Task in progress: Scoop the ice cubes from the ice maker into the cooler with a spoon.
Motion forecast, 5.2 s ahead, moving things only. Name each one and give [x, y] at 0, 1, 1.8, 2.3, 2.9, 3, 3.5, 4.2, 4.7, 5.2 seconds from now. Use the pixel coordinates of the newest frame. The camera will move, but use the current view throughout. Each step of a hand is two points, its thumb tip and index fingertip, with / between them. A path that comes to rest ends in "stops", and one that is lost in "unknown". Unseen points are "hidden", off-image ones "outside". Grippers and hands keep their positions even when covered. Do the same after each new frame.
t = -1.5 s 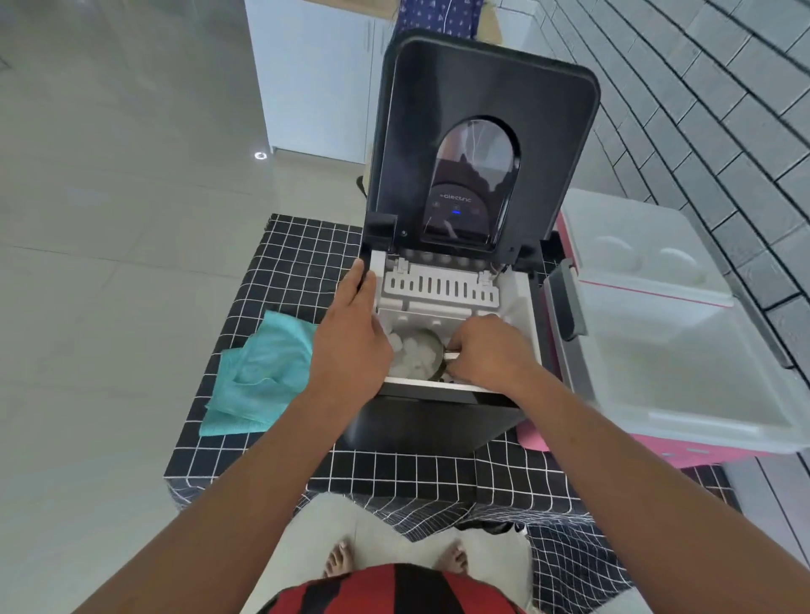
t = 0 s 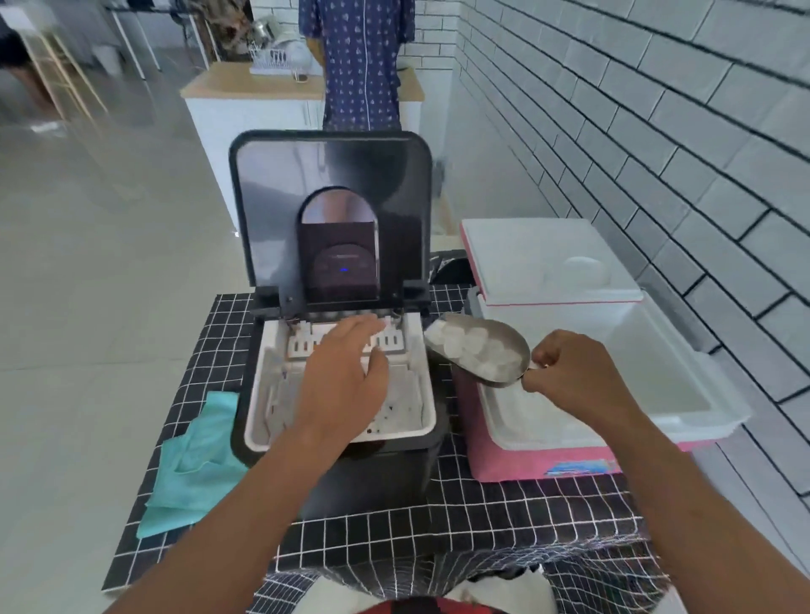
metal ice scoop: [487, 352] [607, 374] [421, 337] [388, 374] [355, 412] [342, 418] [333, 404] [346, 403] [377, 379] [518, 348]
scoopful of ice cubes: hidden hidden hidden hidden hidden [321, 415] [319, 406] [327, 399] [367, 377] [501, 343]
left hand: [375, 347]/[383, 321] [497, 370]/[489, 324] [291, 367]/[290, 334] [266, 381]/[264, 338] [266, 379]/[263, 336] [268, 380]/[263, 338] [269, 379]/[266, 341] [263, 375]/[265, 338] [263, 376]/[265, 339] [411, 333]/[404, 298]
right hand: [523, 382]/[536, 376] [644, 387]/[651, 387] [467, 338]/[475, 344] [376, 366]/[373, 378] [375, 414]/[394, 412] [360, 424]/[376, 427] [357, 409]/[359, 403] [371, 409]/[380, 408] [410, 393]/[414, 388] [550, 377]/[558, 397]

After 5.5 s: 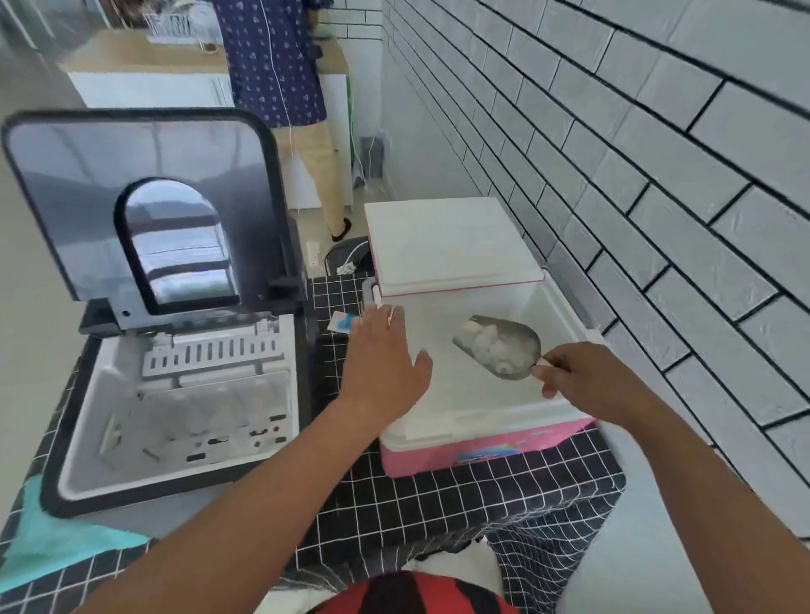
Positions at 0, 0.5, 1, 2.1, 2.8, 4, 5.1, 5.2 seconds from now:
metal ice scoop: [504, 348] [521, 365] [501, 334] hidden [220, 433] [211, 446] [197, 433] [194, 434]
left hand: [421, 344]/[394, 303] [394, 361]/[386, 312] [407, 349]/[384, 306] [93, 414]/[84, 368] stops
right hand: [533, 366]/[551, 387] [548, 369]/[559, 370] [532, 349]/[546, 362] [245, 404]/[252, 406] [251, 416]/[258, 403] [244, 432]/[257, 437] [234, 423]/[237, 412] [229, 438]/[239, 428]

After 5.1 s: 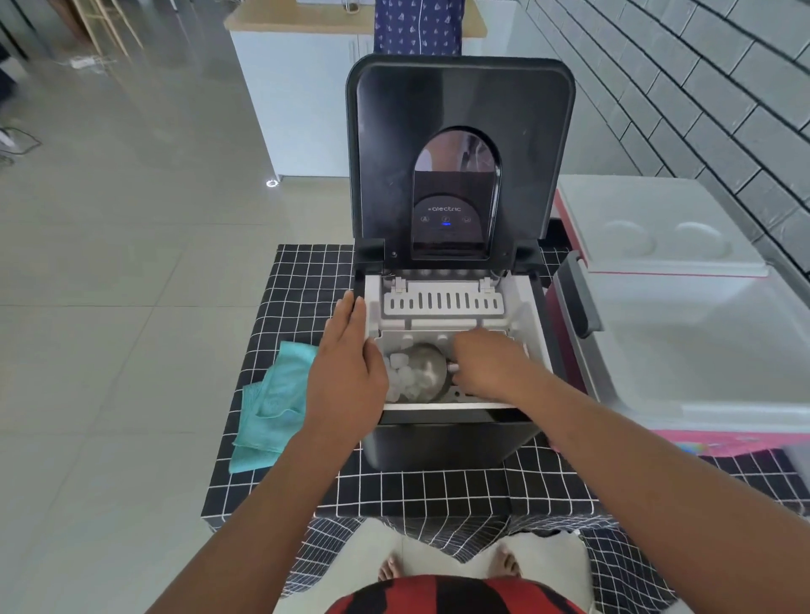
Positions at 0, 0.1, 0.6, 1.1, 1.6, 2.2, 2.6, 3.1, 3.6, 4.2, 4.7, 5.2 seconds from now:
metal ice scoop: [424, 373] [425, 374] [438, 358] [473, 335] [678, 339] [736, 341] [742, 329] [663, 282] [494, 343] [449, 376] [469, 377] [432, 389]
scoopful of ice cubes: [401, 377] [402, 378] [425, 356] [462, 336] [662, 338] [711, 347] hidden hidden hidden hidden hidden hidden
left hand: [368, 339]/[357, 299] [368, 339]/[357, 299] [361, 335]/[358, 297] [369, 337]/[360, 296] [582, 302]/[589, 256] [609, 339]/[591, 290] [611, 336]/[593, 293] [533, 305]/[545, 269] [370, 331]/[370, 282] stops
right hand: [461, 371]/[458, 361] [460, 384]/[464, 376] [487, 367]/[491, 372] [512, 356]/[516, 348] [715, 376]/[752, 376] [790, 355]/[792, 353] outside/[801, 342] [718, 305]/[734, 316] [531, 322]/[530, 334] [445, 326]/[444, 331] [464, 348]/[469, 338] [445, 386]/[481, 387]

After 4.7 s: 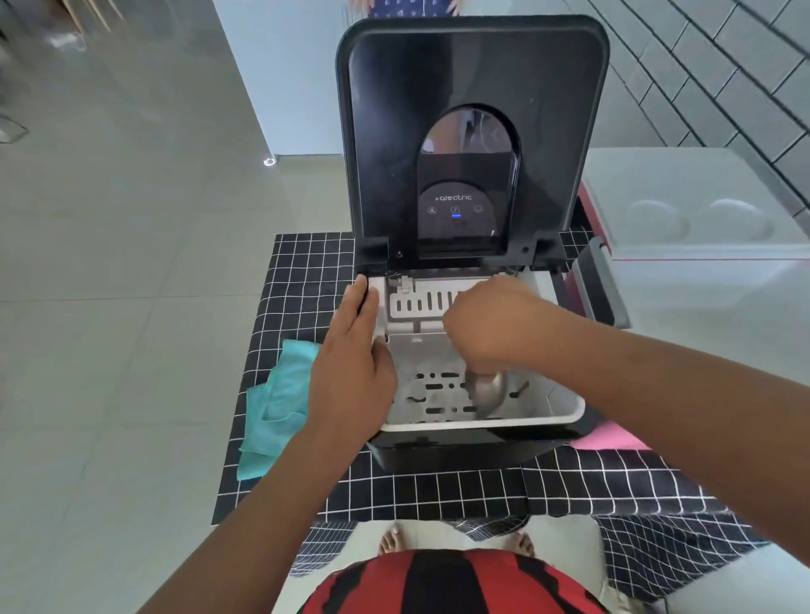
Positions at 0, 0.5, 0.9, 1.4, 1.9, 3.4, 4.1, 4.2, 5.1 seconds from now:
metal ice scoop: [486, 389] [445, 401] [451, 387] [435, 380] [446, 376] [786, 331] [805, 344] [805, 335] [508, 343]
scoopful of ice cubes: hidden hidden [420, 383] [417, 382] [421, 377] [770, 326] hidden hidden hidden
left hand: [376, 338]/[371, 285] [377, 337]/[371, 285] [376, 337]/[370, 286] [375, 336]/[371, 284] [362, 331]/[370, 288] [684, 314]/[662, 271] [633, 341]/[623, 280] [648, 338]/[633, 284] [377, 343]/[369, 279]
right hand: [479, 355]/[485, 346] [459, 397]/[499, 398] [473, 383]/[503, 383] [468, 388]/[487, 384] [488, 383]/[482, 369] outside outside outside [556, 321]/[530, 338]

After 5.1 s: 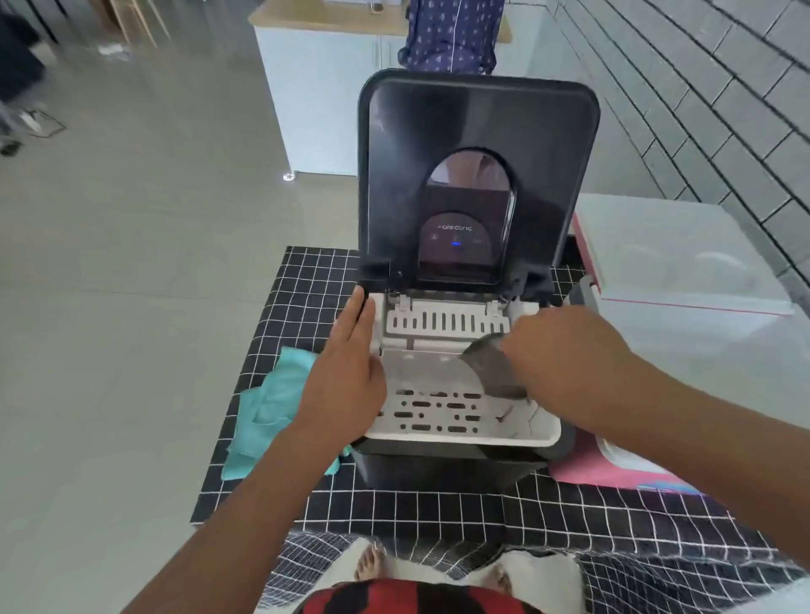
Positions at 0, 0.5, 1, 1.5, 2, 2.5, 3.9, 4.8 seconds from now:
metal ice scoop: [491, 365] [414, 390] [427, 391] [430, 398] [433, 405] [429, 408] [464, 398] [426, 404]
right hand: [536, 347]/[513, 362] [433, 388]/[442, 373] [444, 374]/[456, 368] [483, 379]/[486, 397] [450, 373]/[456, 375] [450, 382]/[484, 383] [478, 387]/[508, 390] [454, 409]/[480, 421]

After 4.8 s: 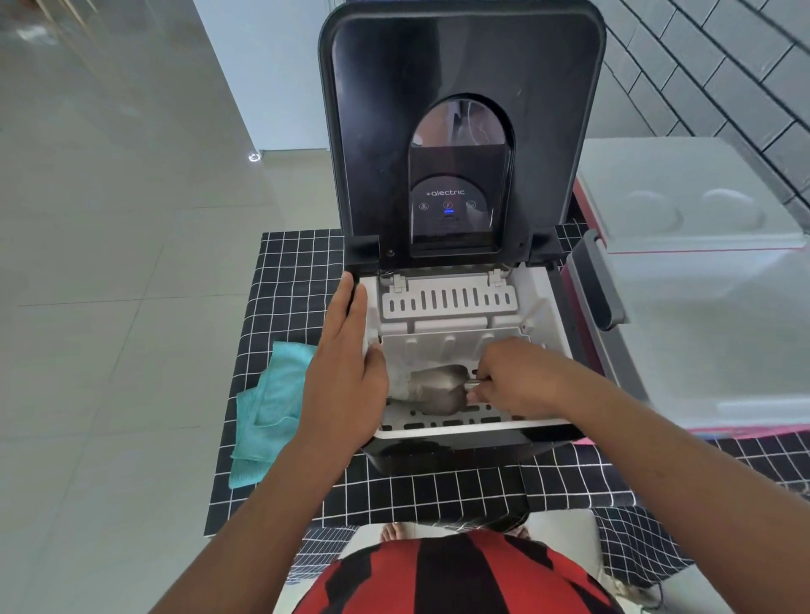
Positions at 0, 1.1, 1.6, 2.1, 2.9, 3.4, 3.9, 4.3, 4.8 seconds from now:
metal ice scoop: [437, 390] [430, 382] [439, 364] [449, 357] [698, 325] outside [730, 350] [662, 377] [652, 383]
scoopful of ice cubes: [397, 390] [402, 387] [409, 370] [440, 362] [663, 324] [792, 344] hidden hidden hidden
left hand: [372, 347]/[361, 283] [370, 342]/[359, 280] [358, 336]/[353, 287] [360, 334]/[353, 286] [591, 271]/[588, 234] [653, 329]/[617, 282] [636, 339]/[633, 289] [628, 339]/[614, 287] [633, 336]/[620, 287]
right hand: [467, 392]/[497, 402] [491, 381]/[491, 385] [504, 370]/[498, 363] [516, 370]/[507, 365] [759, 372]/[778, 382] outside [780, 353]/[756, 348] [711, 388]/[684, 375] [693, 393]/[664, 372]

